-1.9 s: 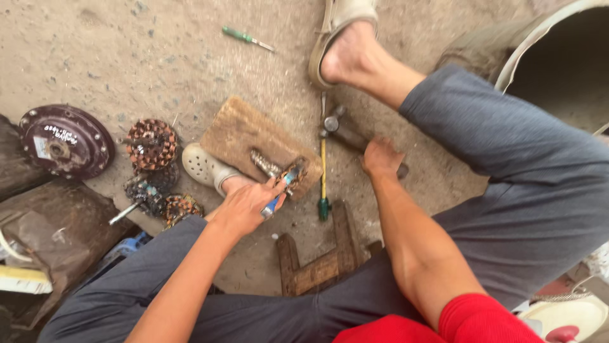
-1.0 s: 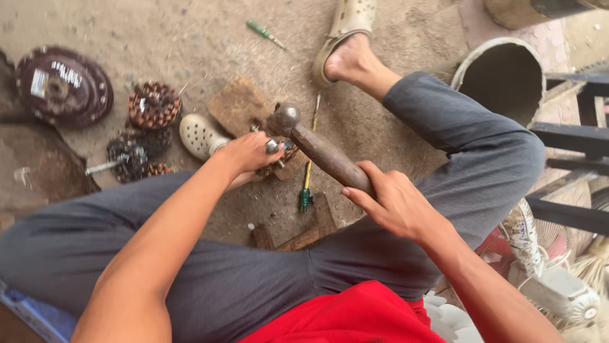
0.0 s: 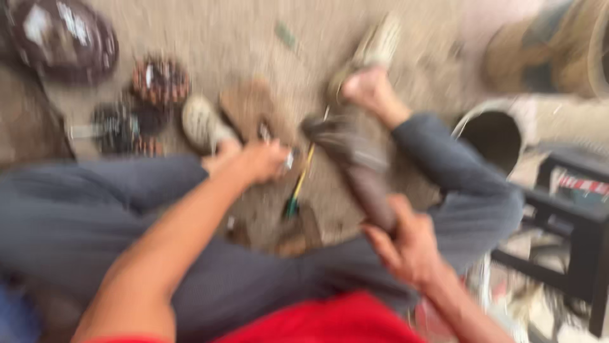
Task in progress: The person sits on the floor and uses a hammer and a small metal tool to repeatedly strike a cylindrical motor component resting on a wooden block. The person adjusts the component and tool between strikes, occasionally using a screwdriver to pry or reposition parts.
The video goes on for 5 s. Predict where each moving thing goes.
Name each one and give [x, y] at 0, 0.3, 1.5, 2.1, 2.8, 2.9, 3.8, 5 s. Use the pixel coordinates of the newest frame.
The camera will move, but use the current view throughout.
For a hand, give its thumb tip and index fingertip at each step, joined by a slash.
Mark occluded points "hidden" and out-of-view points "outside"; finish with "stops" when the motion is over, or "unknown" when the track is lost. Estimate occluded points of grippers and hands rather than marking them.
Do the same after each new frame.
ball-peen hammer with wooden handle: [362, 175] [341, 207] [354, 194] [395, 191] [345, 206] [331, 197] [387, 184] [413, 201]
blue-handled chisel: [287, 160] [288, 161] [290, 166] [285, 170] [289, 178] [291, 181] [282, 172] [265, 152]
copper-wound motor stator with shaft: [281, 152] [277, 166] [279, 157] [281, 162] [282, 169] stops
left hand: [281, 182]/[281, 175] [281, 182]/[277, 171] [287, 181]/[286, 174] [286, 186]/[285, 175] [288, 185]/[286, 173] [288, 182]/[288, 168] [289, 180]/[269, 182] [265, 153]/[260, 152]
right hand: [359, 226]/[368, 220] [359, 244]/[369, 228] [352, 238]/[364, 224] [358, 228]/[370, 228] [352, 236]/[362, 231] [349, 234]/[366, 227] [388, 233]/[394, 237] [407, 225]/[404, 235]

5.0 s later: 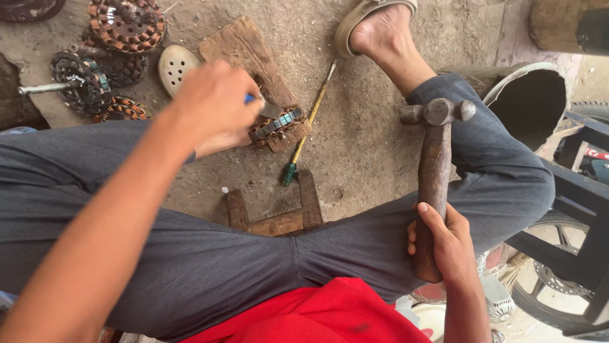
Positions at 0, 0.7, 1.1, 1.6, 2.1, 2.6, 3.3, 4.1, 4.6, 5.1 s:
ball-peen hammer with wooden handle: [434, 173] [433, 170] [414, 152] [364, 163] [344, 170] [329, 168] [501, 202] [481, 183] [366, 154] [354, 156]
blue-handled chisel: [255, 102] [272, 109] [281, 112] [285, 128] [289, 142] [296, 117] [252, 80] [290, 114] [297, 113] [299, 118]
copper-wound motor stator with shaft: [276, 125] [277, 112] [289, 110] [275, 115] [278, 134] [278, 114] [282, 118] [284, 116] [279, 118] [280, 120]
left hand: [255, 104]/[249, 100] [296, 116]/[297, 111] [289, 120]/[280, 96] [291, 129]/[283, 122] [293, 138]/[289, 108] [287, 137]/[287, 106] [260, 87]/[273, 83] [289, 113]/[284, 106] [304, 121]/[279, 92] [300, 119]/[283, 99]
right hand: [423, 202]/[416, 211] [422, 200]/[417, 209] [409, 210]/[417, 205] [377, 212]/[389, 187] [359, 210]/[375, 190] [355, 209]/[373, 191] [471, 239]/[455, 231] [459, 217]/[444, 211] [365, 205]/[385, 164] [351, 212]/[374, 171]

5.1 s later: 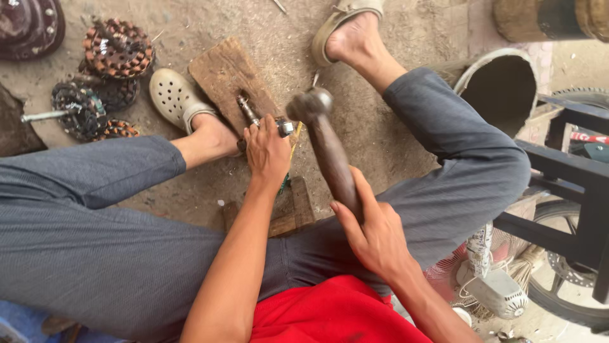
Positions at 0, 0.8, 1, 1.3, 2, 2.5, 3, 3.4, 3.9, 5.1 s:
ball-peen hammer with wooden handle: [328, 151] [322, 163] [340, 120] [318, 78] [294, 103] stops
blue-handled chisel: [283, 128] [279, 133] [273, 129] [224, 103] [316, 165] [301, 140] [308, 136] [310, 134] [298, 138] [297, 148]
left hand: [283, 128]/[265, 111] [282, 134]/[266, 113] [282, 131]/[268, 125] [238, 90]/[248, 100] [308, 175]/[303, 161] [255, 133]/[255, 121] [263, 139]/[265, 130] [256, 140]/[259, 122] [259, 136]/[262, 120] [260, 135]/[263, 115]
right hand: [332, 204]/[349, 164] [332, 201]/[350, 165] [343, 170]/[361, 142] [322, 112]/[338, 92] [313, 172]/[309, 160] [305, 147]/[297, 134] [312, 144]/[307, 128] [315, 144]/[309, 128] [307, 141]/[293, 130] [297, 149]/[302, 158]

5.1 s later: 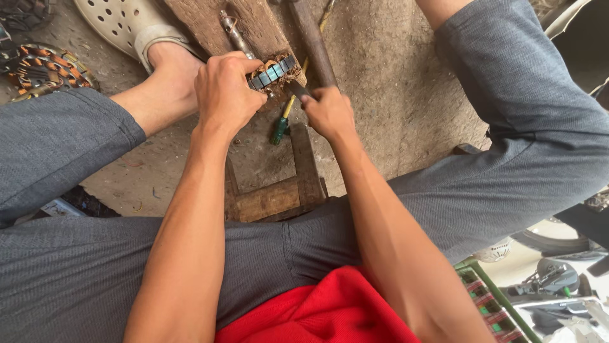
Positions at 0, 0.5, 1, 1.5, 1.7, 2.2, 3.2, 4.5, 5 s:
ball-peen hammer with wooden handle: [310, 40] [310, 40] [310, 40] [310, 40] [310, 40] [310, 40] [317, 26] [403, 125] [380, 126]
blue-handled chisel: [304, 93] [285, 94] [286, 94] [321, 102] [326, 111] [292, 81] [308, 102] [292, 102] [286, 102]
copper-wound motor stator with shaft: [268, 74] [266, 72] [274, 71] [275, 71] [272, 75] [274, 72] [276, 75] [263, 87] [263, 84]
left hand: [258, 88]/[262, 57] [255, 83]/[256, 60] [256, 81]/[257, 72] [257, 77]/[261, 63] [258, 91]/[259, 62] [265, 106]/[267, 52] [288, 93]/[286, 56] [287, 96]/[283, 58] [281, 100]/[283, 65]
right hand: [304, 97]/[309, 107] [288, 93]/[288, 105] [290, 100]/[290, 111] [315, 111]/[323, 103] [328, 111]/[323, 97] [309, 66]/[305, 65] [328, 50]/[344, 40] [426, 156]/[425, 141] [416, 161]/[421, 149]

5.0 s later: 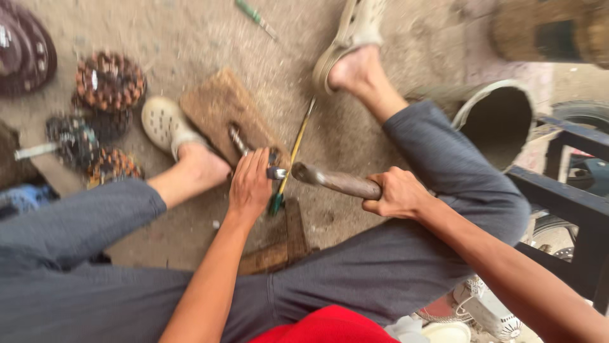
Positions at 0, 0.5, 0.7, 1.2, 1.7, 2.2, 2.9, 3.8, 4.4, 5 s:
ball-peen hammer with wooden handle: [341, 182] [362, 172] [347, 177] [327, 181] [348, 168] [393, 148] [353, 133] [302, 136] stops
blue-handled chisel: [273, 172] [278, 162] [279, 169] [272, 171] [274, 164] [258, 145] [211, 174] [266, 168] [283, 170] [271, 178]
copper-wound motor stator with shaft: [257, 161] [257, 151] [258, 157] [258, 162] [265, 158] stops
left hand: [270, 171]/[269, 147] [273, 172]/[269, 149] [272, 171]/[267, 147] [278, 163]/[269, 139] [282, 166]/[269, 147] [262, 147]/[251, 132] [221, 169]/[211, 163] [263, 167]/[269, 151] [196, 127]/[196, 115] [256, 182]/[268, 157]
right hand: [375, 207]/[378, 198] [368, 211]/[370, 204] [366, 205]/[367, 196] [362, 209]/[370, 198] [368, 200]/[372, 187] [403, 189]/[417, 185] [370, 163]/[382, 155] [270, 176]/[267, 158] [281, 172]/[285, 167] [273, 180]/[264, 170]

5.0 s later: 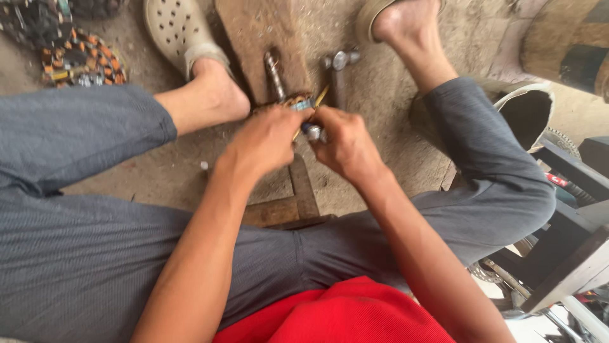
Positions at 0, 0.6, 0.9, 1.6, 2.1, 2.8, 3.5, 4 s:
ball-peen hammer with wooden handle: [340, 92] [338, 89] [338, 84] [364, 187] [359, 171] [370, 186] [422, 190] [349, 175]
blue-handled chisel: [311, 131] [303, 140] [301, 135] hidden hidden [307, 135] [307, 126] hidden
copper-wound motor stator with shaft: [289, 107] [287, 100] [287, 106] [289, 110] [288, 94] [295, 110] [293, 109] [286, 107]
left hand: [292, 130]/[314, 104] [295, 133]/[304, 129] [297, 130]/[307, 123] [291, 132]/[292, 132] [299, 121]/[317, 115] [301, 123]/[311, 122] [302, 139]/[307, 132] [294, 126]/[309, 106]
right hand: [312, 133]/[308, 119] [330, 112]/[350, 103] [332, 106]/[349, 108] [383, 224]/[395, 200] [378, 207]/[394, 185] [384, 213]/[401, 196] [382, 220]/[392, 211] [361, 214]/[381, 193]

